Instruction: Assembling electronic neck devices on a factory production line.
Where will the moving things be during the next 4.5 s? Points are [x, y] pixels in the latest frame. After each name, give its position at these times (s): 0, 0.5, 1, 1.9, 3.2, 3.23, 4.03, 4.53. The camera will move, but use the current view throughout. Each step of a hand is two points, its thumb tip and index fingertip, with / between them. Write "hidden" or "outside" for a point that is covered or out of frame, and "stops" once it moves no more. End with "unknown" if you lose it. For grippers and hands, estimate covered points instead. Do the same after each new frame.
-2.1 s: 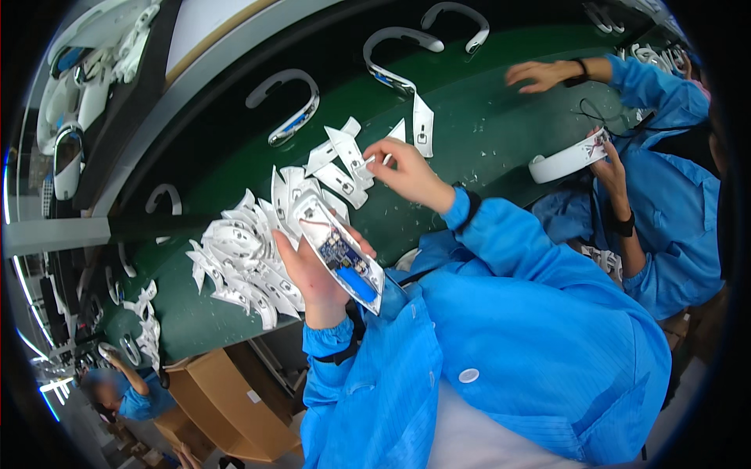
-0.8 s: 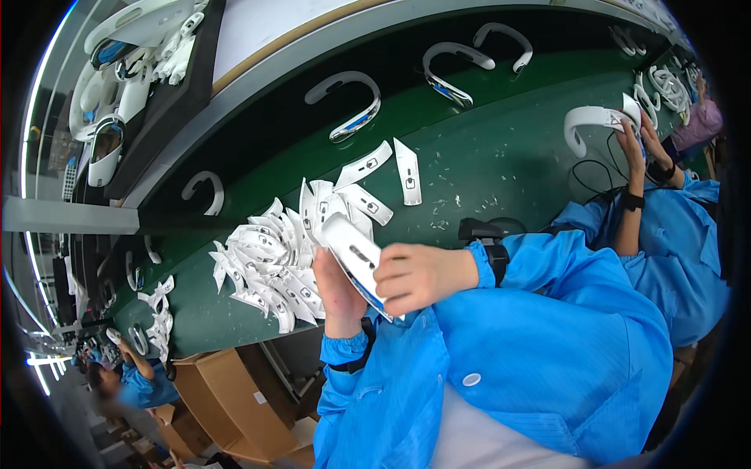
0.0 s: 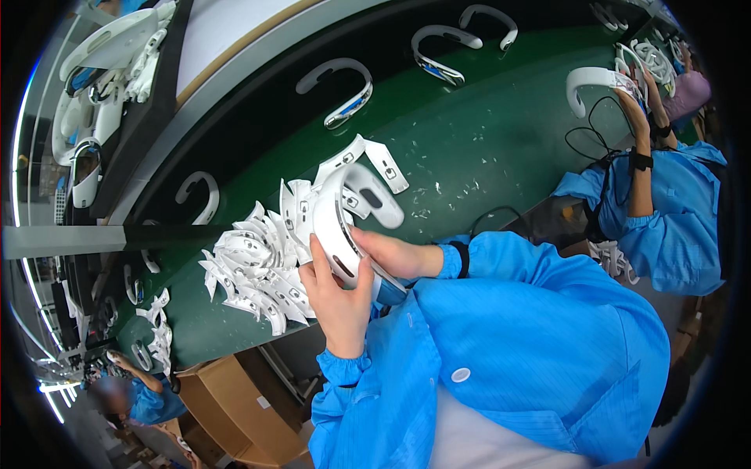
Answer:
white neckband device: [332, 217] [336, 205] [323, 264] [279, 296] [304, 221] [305, 223] [368, 134] [349, 124]
left hand: [357, 260]/[314, 239] [358, 263]/[320, 236] [299, 224]/[312, 216] [281, 227]/[298, 225] [274, 216]/[303, 204] [273, 216]/[301, 204] [382, 209]/[402, 218] [360, 187]/[370, 176]
right hand: [349, 230]/[320, 241] [360, 246]/[338, 215] [361, 291]/[343, 251] [344, 302]/[325, 274] [360, 256]/[337, 268] [360, 258]/[341, 268] [359, 138]/[361, 178] [379, 132]/[359, 161]

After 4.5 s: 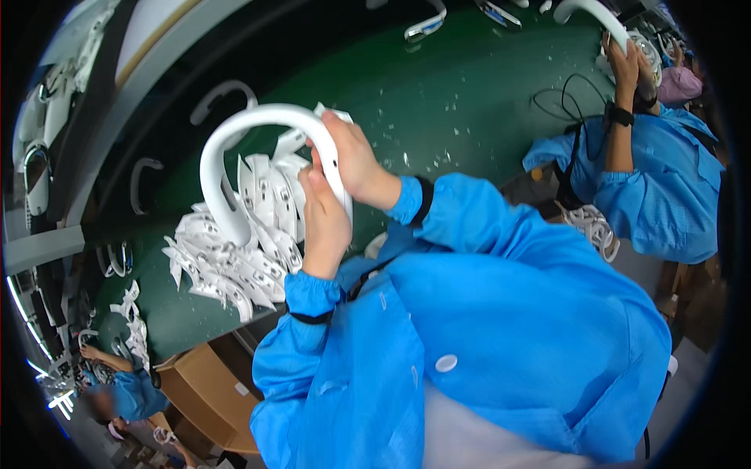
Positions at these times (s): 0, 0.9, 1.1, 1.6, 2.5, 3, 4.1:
white neckband device: [282, 115] [328, 51] [377, 39] outside stops
white neckband device: [434, 18] [434, 18] [434, 18] [467, 1] outside [444, 157] [72, 198]
left hand: [311, 170]/[323, 156] [314, 166]/[321, 164] [297, 165]/[305, 159] [280, 201]/[291, 204] [336, 129]/[344, 135] [299, 173]/[316, 166] [279, 246]/[273, 182]
right hand: [330, 111]/[310, 143] [332, 139]/[325, 143] [367, 115]/[371, 112] [429, 39]/[429, 39] [431, 85]/[433, 80] [485, 49]/[491, 43] [310, 211]/[301, 208]

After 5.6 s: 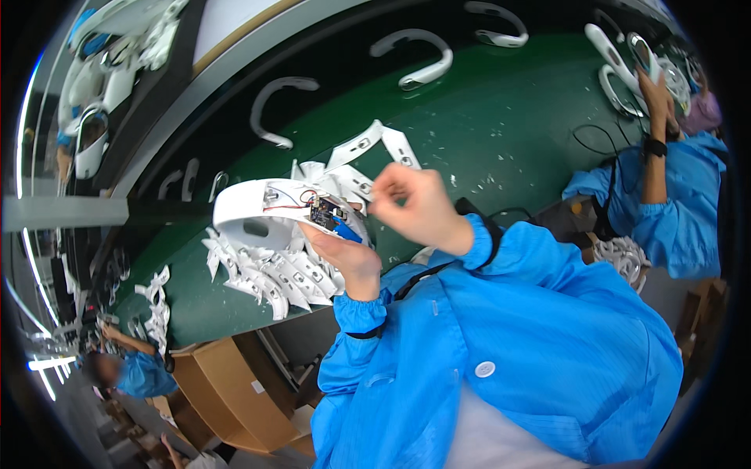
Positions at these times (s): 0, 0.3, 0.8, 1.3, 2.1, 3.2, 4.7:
white neckband device: [279, 205] [277, 210] [279, 202] [276, 210] [270, 196] [325, 212] [339, 219]
white plastic cover panel: [400, 148] [400, 148] [400, 148] [400, 148] [400, 148] [400, 148] [456, 134]
left hand: [312, 240]/[313, 190] [295, 248]/[301, 197] [320, 237]/[307, 188] [301, 245]/[299, 196] [284, 234]/[291, 188] [277, 233]/[318, 190] [295, 228]/[345, 196]
right hand: [376, 198]/[378, 194] [373, 209]/[366, 205] [351, 209]/[345, 202] [367, 211]/[361, 209] [383, 205]/[383, 202] [352, 229]/[343, 214] [454, 153]/[454, 136]

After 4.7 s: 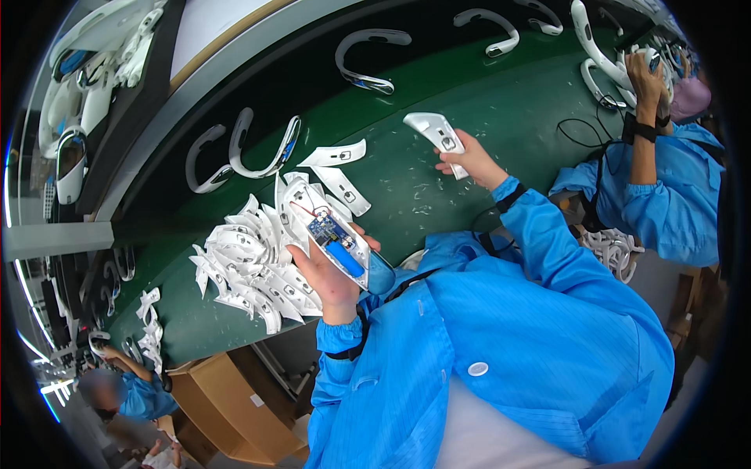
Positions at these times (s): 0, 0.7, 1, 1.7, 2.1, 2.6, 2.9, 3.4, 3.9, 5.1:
white neckband device: [329, 234] [386, 249] [375, 218] [364, 184] [372, 184] [342, 193] [345, 198] [337, 200] [342, 196] [337, 134]
white plastic cover panel: [441, 138] [394, 244] [379, 213] [372, 209] [381, 215] hidden hidden hidden hidden hidden
left hand: [284, 246]/[333, 210] [399, 242]/[396, 214] [390, 227]/[365, 199] [392, 245]/[339, 206] [386, 244]/[349, 209] [297, 190]/[328, 181] [316, 184]/[324, 182] [294, 180]/[322, 176] [301, 217]/[328, 201] [364, 193]/[389, 189]
right hand: [440, 158]/[438, 140] [352, 216]/[338, 205] [386, 191]/[358, 193] [388, 211]/[362, 182] [387, 226]/[374, 180] [371, 263]/[358, 260] [368, 266]/[359, 261] [371, 270]/[361, 266] [369, 258]/[350, 223] [391, 141]/[371, 167]

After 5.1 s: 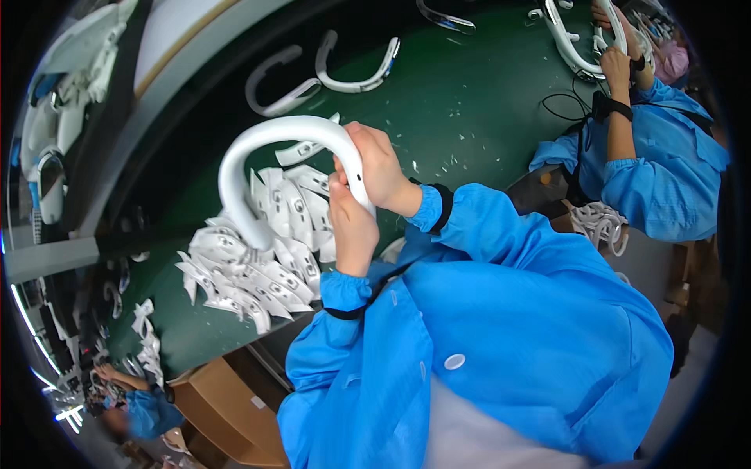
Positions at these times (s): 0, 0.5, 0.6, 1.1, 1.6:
white neckband device: [299, 128] [303, 110] [304, 101] [290, 124] [255, 139]
white neckband device: [354, 83] [354, 83] [354, 83] [354, 83] [380, 78]
left hand: [331, 184]/[358, 177] [322, 152]/[348, 146] [314, 149]/[343, 143] [310, 153]/[301, 144] [256, 162]/[242, 149]
right hand: [353, 129]/[335, 157] [348, 127]/[332, 123] [346, 121]/[331, 116] [333, 96]/[329, 93] [398, 87]/[395, 79]

